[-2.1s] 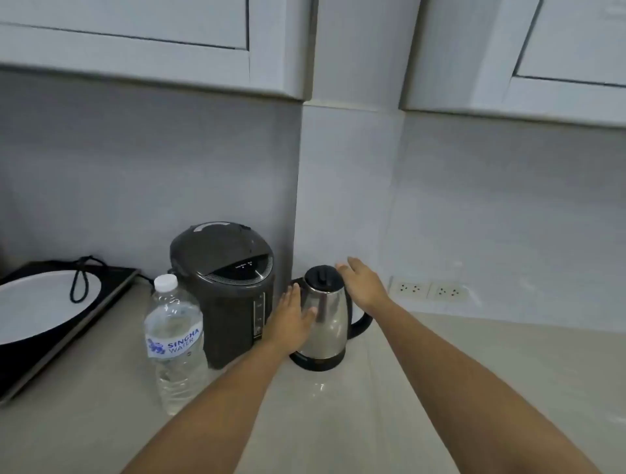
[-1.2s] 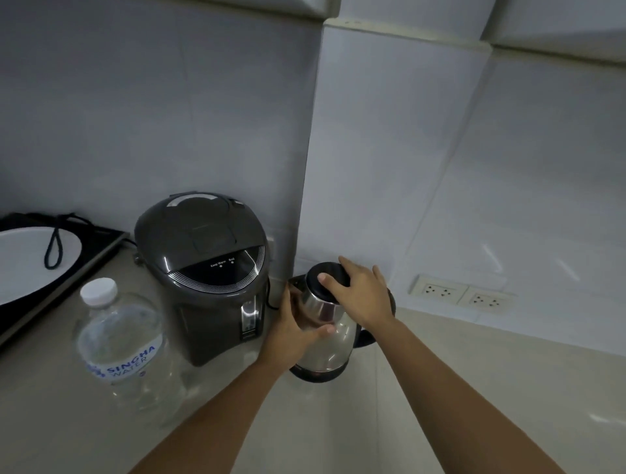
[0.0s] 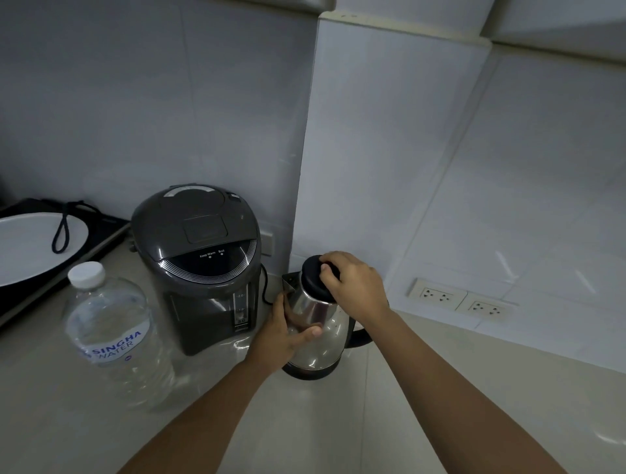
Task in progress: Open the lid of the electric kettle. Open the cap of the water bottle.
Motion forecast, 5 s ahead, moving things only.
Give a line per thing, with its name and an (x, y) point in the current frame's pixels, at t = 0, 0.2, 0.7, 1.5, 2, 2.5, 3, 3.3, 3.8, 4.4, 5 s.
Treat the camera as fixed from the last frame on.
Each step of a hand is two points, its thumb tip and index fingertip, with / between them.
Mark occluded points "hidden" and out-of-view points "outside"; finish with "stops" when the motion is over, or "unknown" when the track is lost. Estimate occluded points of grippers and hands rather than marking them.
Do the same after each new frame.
stainless steel electric kettle with black lid and handle: (317, 324) (317, 324) (324, 325) (326, 323) (326, 323) (325, 322) (317, 329) (295, 381) (285, 420) (289, 414) (280, 410)
left hand: (326, 328)/(285, 289) (326, 328)/(286, 286) (333, 328)/(291, 283) (332, 327)/(295, 286) (334, 328)/(296, 286) (334, 329)/(297, 285) (318, 343)/(289, 288) (296, 404)/(264, 331) (284, 459)/(257, 370) (285, 451)/(242, 365) (188, 418)/(178, 378)
right hand: (326, 263)/(322, 257) (315, 264)/(326, 253) (322, 269)/(318, 251) (404, 264)/(407, 241) (395, 304)/(427, 278) (360, 306)/(389, 282) (359, 319)/(397, 295) (340, 371)/(386, 337) (323, 420)/(371, 378) (324, 435)/(379, 389) (265, 455)/(267, 422)

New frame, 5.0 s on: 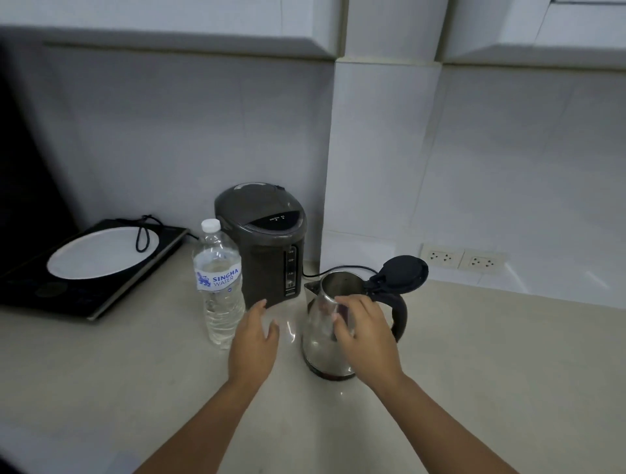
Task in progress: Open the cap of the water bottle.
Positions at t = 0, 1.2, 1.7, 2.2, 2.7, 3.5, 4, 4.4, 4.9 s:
small white bottle cap: (210, 225) (212, 220) (213, 222) (210, 224) (203, 220) (234, 227) (256, 319) (249, 353) hidden
left hand: (275, 322)/(263, 300) (230, 286)/(214, 264) (229, 290)/(215, 267) (227, 292)/(214, 269) (227, 290)/(212, 270) (226, 290)/(211, 269) (226, 292)/(210, 271) (225, 292)/(210, 269) (218, 265)/(197, 240)
right hand: (336, 315)/(333, 301) (197, 223)/(214, 220) (211, 222)/(207, 213) (208, 225)/(202, 216) (191, 220)/(202, 208) (227, 235)/(235, 219) (252, 326)/(258, 313) (252, 365)/(247, 363) (213, 332)/(254, 307)

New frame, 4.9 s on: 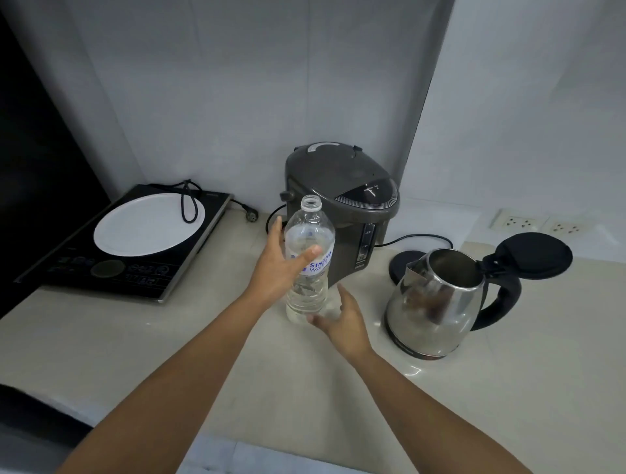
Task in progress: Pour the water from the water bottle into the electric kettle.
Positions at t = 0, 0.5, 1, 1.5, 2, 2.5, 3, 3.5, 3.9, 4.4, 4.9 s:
clear plastic Singha water bottle: (308, 261) (308, 262) (367, 295) (499, 358) (546, 372) (579, 386) (596, 376) (603, 369) stops
left hand: (319, 249)/(281, 217) (327, 253)/(305, 213) (393, 277)/(369, 222) (440, 290)/(417, 266) (460, 319)/(417, 280) (471, 323)/(428, 289) (472, 325)/(431, 291) (481, 327)/(425, 290) (481, 324)/(408, 282) stops
right hand: (306, 318)/(338, 287) (285, 286)/(316, 269) (332, 322)/(371, 296) (474, 383)/(506, 345) (529, 389)/(548, 342) (565, 401)/(574, 336) (587, 393)/(589, 319) (598, 388)/(587, 317) stops

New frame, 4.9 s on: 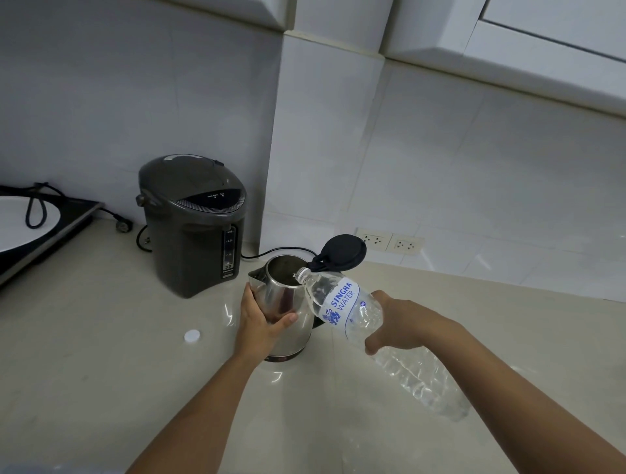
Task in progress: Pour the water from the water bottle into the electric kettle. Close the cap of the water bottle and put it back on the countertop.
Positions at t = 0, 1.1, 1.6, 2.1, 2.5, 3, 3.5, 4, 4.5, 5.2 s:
clear plastic Singha water bottle: (374, 336) (374, 336) (374, 335) (373, 334) (372, 336) (366, 344) (348, 348) (274, 324) (188, 289) (156, 269)
small white bottle cap: (192, 336) (192, 336) (192, 336) (192, 336) (192, 336) (192, 336) (192, 336) (196, 338) (141, 289) (119, 210)
left hand: (301, 314)/(254, 284) (296, 316)/(249, 284) (296, 316)/(248, 285) (296, 316)/(248, 285) (296, 317)/(248, 286) (296, 318)/(250, 286) (275, 326)/(262, 294) (190, 345)/(201, 326) (136, 299)/(145, 283) (119, 218)/(127, 202)
right hand: (364, 350)/(370, 298) (364, 351)/(368, 300) (364, 351)/(369, 298) (364, 351)/(369, 298) (363, 353)/(370, 300) (355, 363)/(366, 309) (332, 368)/(354, 321) (254, 347)/(286, 307) (165, 312)/(202, 275) (117, 292)/(173, 256)

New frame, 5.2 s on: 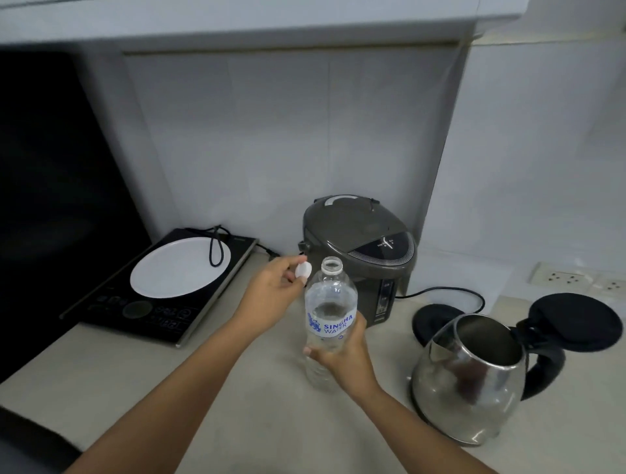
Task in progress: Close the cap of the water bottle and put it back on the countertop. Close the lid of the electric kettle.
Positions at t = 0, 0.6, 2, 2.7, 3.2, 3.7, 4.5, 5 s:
small white bottle cap: (303, 270) (335, 263) stops
left hand: (301, 276)/(306, 259) (334, 268)/(340, 248) (330, 269)/(342, 256) (329, 264)/(344, 253) (324, 265)/(344, 256) (342, 326)/(332, 296) (518, 410)/(438, 348) (523, 410)/(451, 357)
right hand: (300, 351)/(342, 310) (310, 327)/(346, 286) (306, 330)/(341, 287) (307, 329)/(341, 288) (307, 335)/(342, 289) (421, 372)/(418, 328) (585, 383)/(601, 328) (592, 365)/(583, 314)

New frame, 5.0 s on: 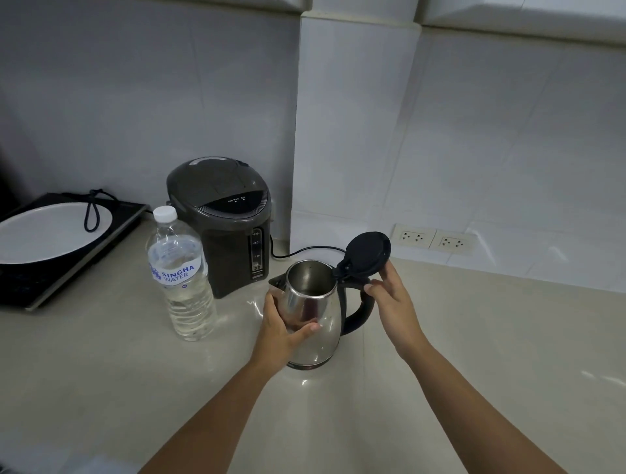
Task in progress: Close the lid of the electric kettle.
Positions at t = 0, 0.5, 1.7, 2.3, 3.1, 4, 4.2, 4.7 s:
stainless steel electric kettle with black lid and handle: (310, 315) (310, 314) (310, 318) (307, 318) (310, 316) (323, 258) stops
left hand: (324, 328)/(290, 296) (323, 328)/(290, 299) (318, 330)/(287, 298) (318, 330)/(279, 291) (322, 340)/(279, 291) (334, 262)/(290, 236) stops
right hand: (367, 287)/(368, 250) (360, 249)/(348, 242) (313, 273)/(313, 260) (299, 285)/(311, 266) (338, 307)/(365, 274) (348, 236)/(366, 218) stops

